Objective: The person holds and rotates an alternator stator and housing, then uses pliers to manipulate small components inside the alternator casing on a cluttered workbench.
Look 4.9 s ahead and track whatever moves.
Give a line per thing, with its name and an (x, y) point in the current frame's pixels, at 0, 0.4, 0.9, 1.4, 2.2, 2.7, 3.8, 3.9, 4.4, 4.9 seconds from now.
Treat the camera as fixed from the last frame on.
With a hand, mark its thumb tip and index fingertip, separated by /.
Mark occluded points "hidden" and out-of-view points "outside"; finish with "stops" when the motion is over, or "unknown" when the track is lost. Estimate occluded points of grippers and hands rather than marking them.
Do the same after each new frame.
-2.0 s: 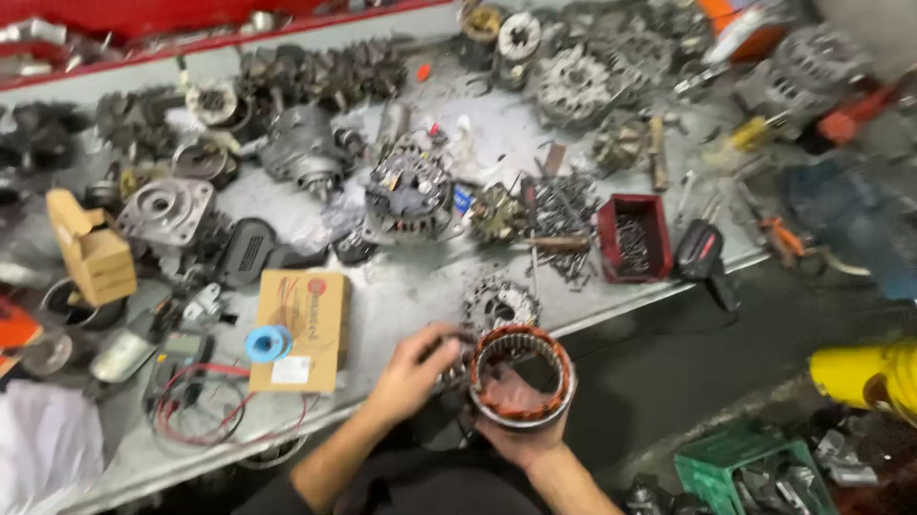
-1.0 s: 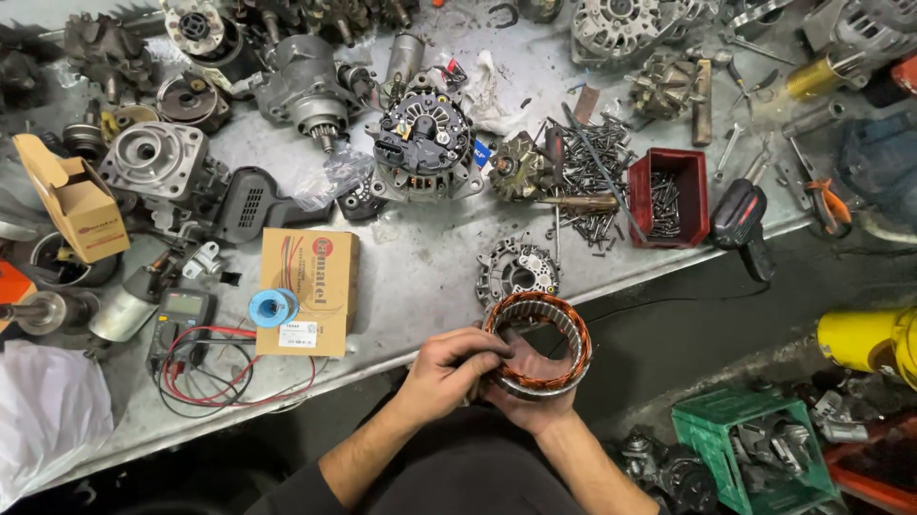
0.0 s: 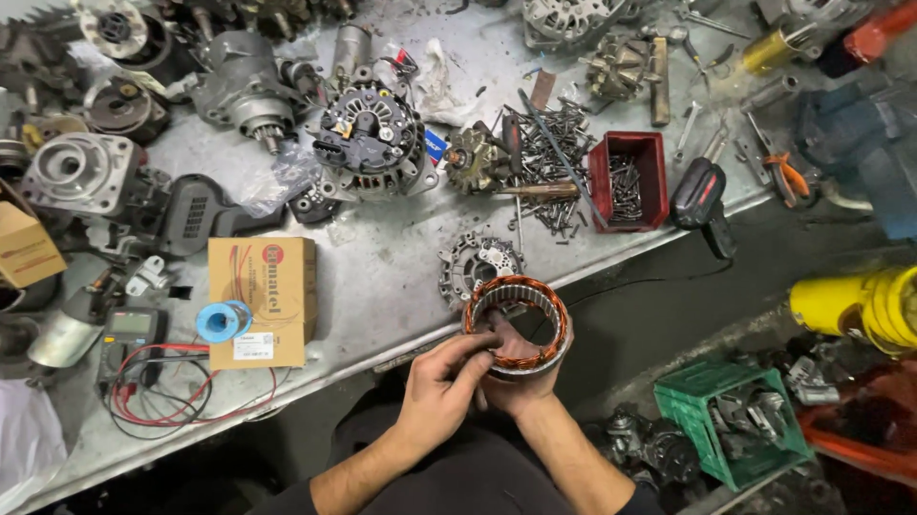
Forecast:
copper-wound stator ring: (517, 328) (521, 329) (514, 331) (534, 331) (599, 362) (614, 358) (536, 405) (505, 418) (460, 435) (404, 469)
alternator rear housing with rectifier: (480, 266) (480, 266) (480, 266) (480, 266) (484, 273) (453, 335) (434, 407) (433, 409) (407, 417) (417, 434)
left hand: (490, 358)/(495, 341) (491, 347)/(498, 350) (525, 354)/(523, 338) (540, 362)/(547, 348) (477, 319)/(476, 270) (401, 339)/(446, 312) (396, 414)/(408, 359) (395, 408)/(400, 354) (390, 372)/(426, 339) (377, 496)/(412, 371)
right hand: (564, 316)/(477, 298) (575, 321)/(488, 303) (575, 329)/(500, 320) (592, 342)/(510, 313) (646, 364)/(568, 324) (715, 367)/(598, 289) (609, 433)/(511, 318) (568, 446)/(488, 331) (552, 493)/(410, 386) outside/(343, 435)

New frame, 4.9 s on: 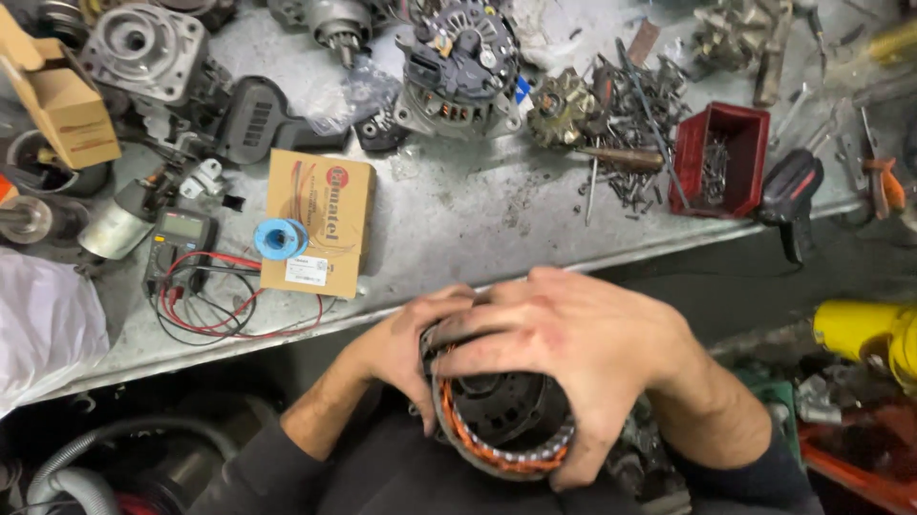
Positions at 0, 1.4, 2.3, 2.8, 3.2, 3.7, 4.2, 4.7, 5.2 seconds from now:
copper-wound stator ring: (502, 412) (442, 347) (525, 407) (518, 390) (508, 389) (506, 382) (503, 378) (506, 372) (509, 367)
alternator rear housing with rectifier: (484, 379) (453, 387) (437, 384) (479, 374) (475, 370) stops
left hand: (430, 428)/(484, 316) (413, 420)/(447, 306) (454, 337)/(489, 312) (422, 446)/(489, 309) (419, 459)/(490, 318) (424, 455)/(488, 314) (430, 444)/(490, 315) (433, 436)/(481, 308) (438, 426)/(472, 305)
right hand: (562, 477)/(443, 366) (462, 415)/(458, 300) (591, 455)/(572, 348) (559, 480)/(562, 337) (537, 478)/(549, 341) (533, 472)/(545, 331) (532, 462)/(542, 330) (536, 451)/(547, 324) (539, 446)/(550, 324)

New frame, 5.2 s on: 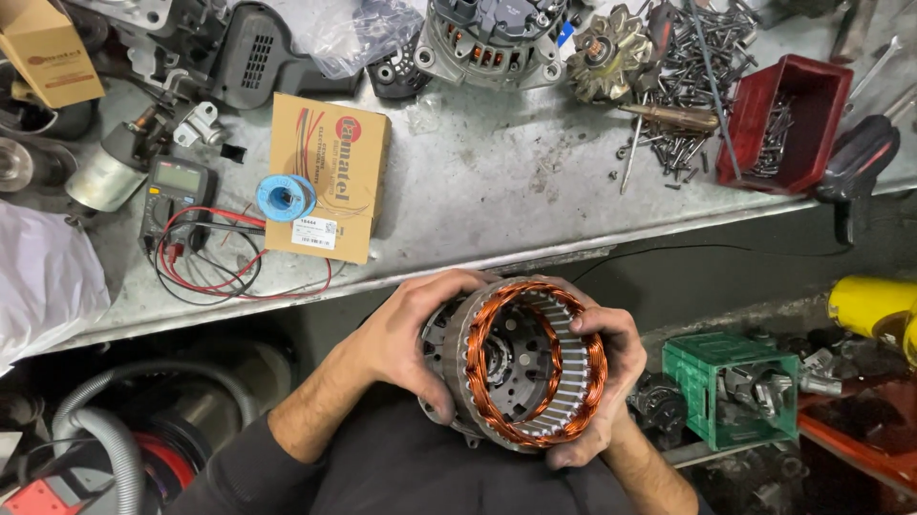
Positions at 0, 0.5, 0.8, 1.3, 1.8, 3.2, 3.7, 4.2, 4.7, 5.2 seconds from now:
copper-wound stator ring: (527, 365) (515, 366) (516, 361) (501, 359) (498, 359) (509, 375) (548, 344) (545, 353) (548, 362) (548, 381)
alternator rear housing with rectifier: (487, 360) (480, 360) (482, 359) (482, 357) (487, 358) (443, 359) (486, 337) (487, 346) (487, 359) (482, 386)
left hand: (446, 423)/(486, 289) (440, 427)/(475, 293) (451, 424)/(471, 288) (445, 417)/(469, 294) (447, 436)/(471, 293) (413, 362)/(463, 278) (459, 407)/(488, 259) (478, 430)/(493, 238) (483, 443)/(512, 304) (485, 470)/(512, 327)
right hand: (559, 455)/(576, 318) (534, 449)/(558, 321) (535, 445)/(562, 320) (514, 442)/(542, 317) (507, 445)/(540, 318) (556, 367)/(566, 333) (541, 429)/(565, 275) (521, 426)/(569, 277) (529, 435)/(565, 286) (536, 457)/(561, 297)

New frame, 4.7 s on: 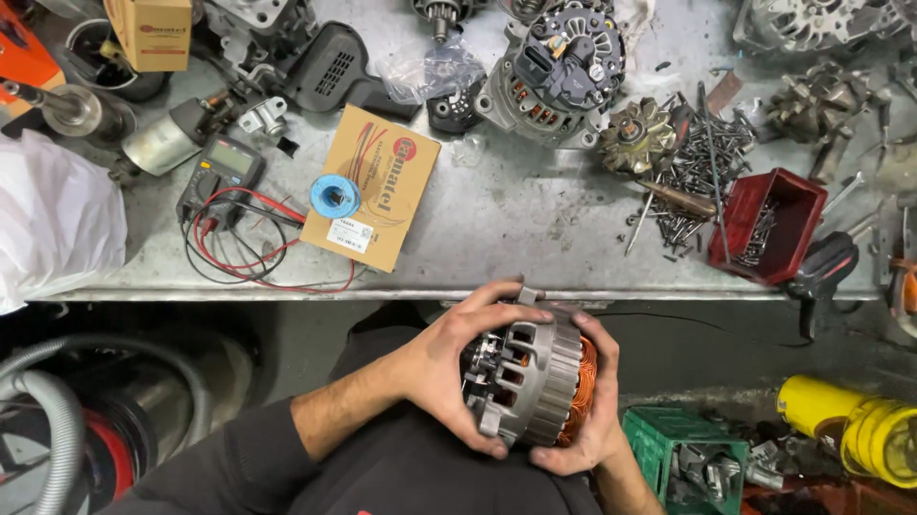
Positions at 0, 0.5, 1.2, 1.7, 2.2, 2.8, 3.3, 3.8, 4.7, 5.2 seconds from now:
copper-wound stator ring: (563, 381) (565, 395) (597, 366) (522, 303) (511, 319) (488, 315) (487, 309) (482, 307) (479, 306) (464, 302)
alternator rear housing with rectifier: (507, 370) (503, 392) (519, 366) (520, 369) (518, 374) (533, 333) (536, 329) (529, 332) (526, 330) (506, 331)
left hand: (494, 447)/(541, 322) (497, 470)/(543, 340) (459, 281)/(527, 316) (476, 344)/(493, 279) (474, 314)/(501, 317) (468, 298)/(498, 315) (469, 295)/(500, 313) (460, 291)/(497, 311) (458, 281)/(496, 307) (452, 267)/(488, 282)
right hand: (535, 447)/(583, 317) (545, 463)/(580, 326) (582, 449)/(582, 294) (583, 356)/(546, 291) (594, 355)/(542, 281) (513, 399)/(573, 266) (510, 411)/(568, 257) (494, 413)/(562, 267) (493, 407)/(560, 259) (576, 409)/(561, 256)

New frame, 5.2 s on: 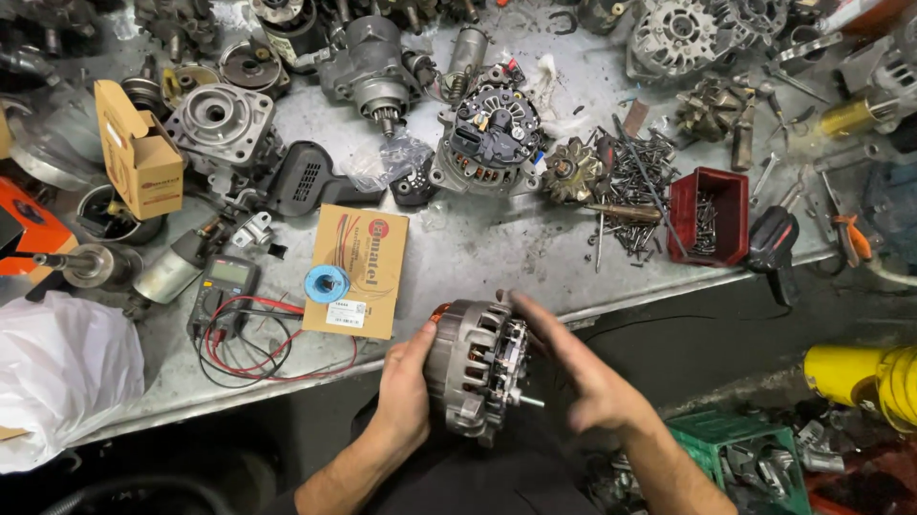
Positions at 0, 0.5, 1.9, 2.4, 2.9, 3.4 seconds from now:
copper-wound stator ring: (449, 353) (494, 336) (495, 319) (509, 379) (480, 341) (480, 350)
alternator rear housing with rectifier: (491, 370) (514, 385) (491, 373) (463, 419) (474, 388) (475, 410)
left hand: (430, 325)/(466, 330) (466, 338)/(479, 336) (456, 352)/(464, 296) (452, 348)/(487, 337) (411, 344)/(443, 319) (464, 337)/(475, 323)
right hand: (559, 424)/(520, 293) (564, 350)/(516, 322) (544, 395)/(536, 319) (541, 439)/(501, 369) (536, 367)/(508, 332) (517, 379)/(490, 328)

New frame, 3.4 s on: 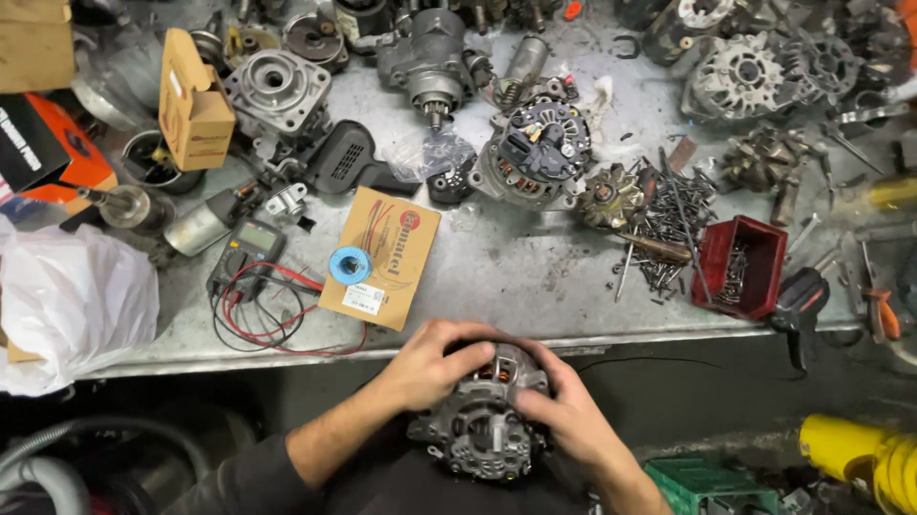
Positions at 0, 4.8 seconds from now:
alternator rear housing with rectifier: (484, 422) (508, 270)
orange-handled needle-nose pliers: (877, 300) outside
left hand: (486, 348)/(496, 335) (480, 298)/(463, 289)
right hand: (534, 400)/(510, 342) outside

